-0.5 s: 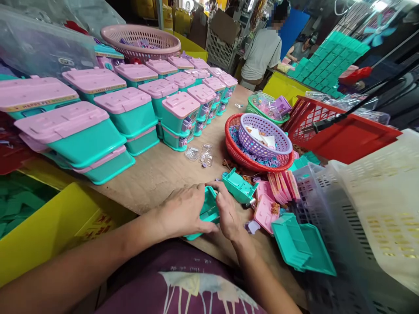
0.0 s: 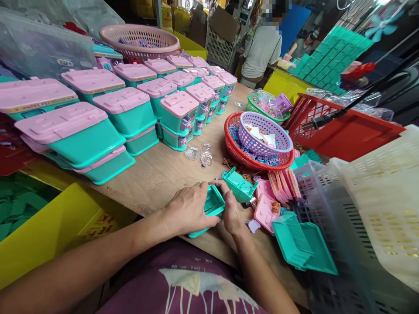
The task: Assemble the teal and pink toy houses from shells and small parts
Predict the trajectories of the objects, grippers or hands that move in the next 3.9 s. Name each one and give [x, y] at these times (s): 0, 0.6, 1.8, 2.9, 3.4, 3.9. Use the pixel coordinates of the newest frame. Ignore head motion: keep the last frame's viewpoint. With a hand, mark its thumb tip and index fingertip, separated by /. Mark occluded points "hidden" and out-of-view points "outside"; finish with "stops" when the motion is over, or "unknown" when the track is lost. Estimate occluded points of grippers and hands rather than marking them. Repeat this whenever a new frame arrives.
teal toy house shell: [207, 210] [196, 194] [211, 195] [215, 201] [209, 199] [222, 205]
left hand: [216, 215]/[211, 190] [192, 211]/[188, 176] [213, 207]/[210, 178] unknown
right hand: [227, 191]/[209, 184] [194, 210]/[204, 177] [194, 212]/[209, 179] [230, 190]/[231, 175] [236, 192]/[227, 179] [272, 200]/[275, 201]

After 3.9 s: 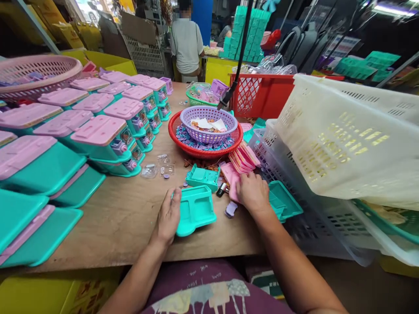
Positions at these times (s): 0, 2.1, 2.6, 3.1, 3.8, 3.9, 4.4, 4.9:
teal toy house shell: [195, 209] [212, 213] [211, 212] [211, 212] [207, 217] [204, 218] [187, 229] [189, 232]
teal toy house shell: [203, 177] [203, 177] [203, 177] [203, 177] [193, 176] [193, 178] [189, 179] [189, 179]
small orange bear figure: hidden [226, 209] [226, 209] [226, 209] [214, 219] [210, 220] [191, 222] [190, 225]
clear plastic window cover: hidden hidden hidden hidden [226, 195] [220, 196] [206, 203] [203, 210]
pink toy roof panel: [236, 188] [231, 199] [233, 199] [231, 198] [232, 191] stops
left hand: [175, 190]/[182, 184] [224, 199]/[215, 202] [240, 179]/[238, 184] [245, 184]/[242, 182] [214, 213]/[213, 199] [209, 214]/[206, 201] [189, 212]/[189, 206] [194, 222]/[188, 222]
right hand: [238, 180]/[242, 179] [238, 185]/[234, 183] [241, 183]/[244, 177] [243, 181]/[241, 177] [229, 189]/[229, 178] [224, 194]/[224, 185] [206, 206]/[207, 207] [206, 207]/[204, 209]

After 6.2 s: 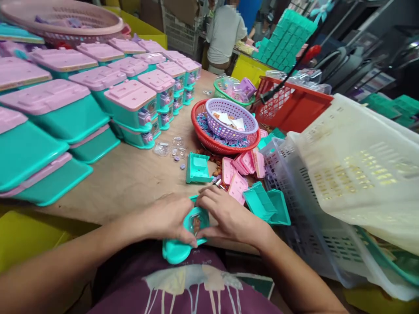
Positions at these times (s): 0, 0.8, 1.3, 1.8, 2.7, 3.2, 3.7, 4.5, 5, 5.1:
teal toy house shell: [186, 232] [194, 184] [198, 184] [202, 199] [190, 187] [174, 174] [192, 187] [206, 188] stops
teal toy house shell: [198, 168] [198, 168] [198, 168] [198, 168] [198, 168] [193, 160] [193, 155] stops
small orange bear figure: [196, 225] hidden hidden hidden hidden hidden hidden [211, 182] stops
clear plastic window cover: [197, 224] hidden hidden hidden hidden hidden hidden [212, 183] stops
small lilac plastic piece: hidden hidden hidden [215, 178] [215, 178] hidden hidden [211, 198] [209, 197] [206, 198]
left hand: [196, 243]/[191, 224] [196, 201]/[193, 202] [199, 203]/[200, 190] [202, 220]/[206, 208] [188, 204]/[189, 196] [184, 188]/[176, 182] [175, 211]/[194, 187] [200, 205]/[203, 172] stops
right hand: [195, 238]/[195, 212] [205, 199]/[201, 196] [203, 208]/[206, 191] [207, 221]/[212, 210] [222, 202]/[223, 187] [208, 188]/[213, 178] [205, 210]/[202, 205] [213, 202]/[212, 202] [211, 200]/[207, 195] [209, 198]/[207, 196]

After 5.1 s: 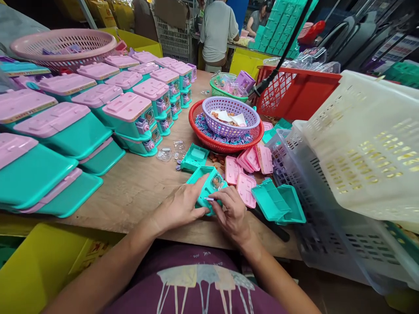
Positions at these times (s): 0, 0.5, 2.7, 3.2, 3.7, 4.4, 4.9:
teal toy house shell: [207, 188] [207, 188] hidden [272, 195] stops
white rectangular basket of pale sticks: [373, 150] [373, 150] [417, 161] outside outside outside outside
right hand: [213, 199]/[210, 198] [214, 199]/[214, 200] outside outside outside outside outside

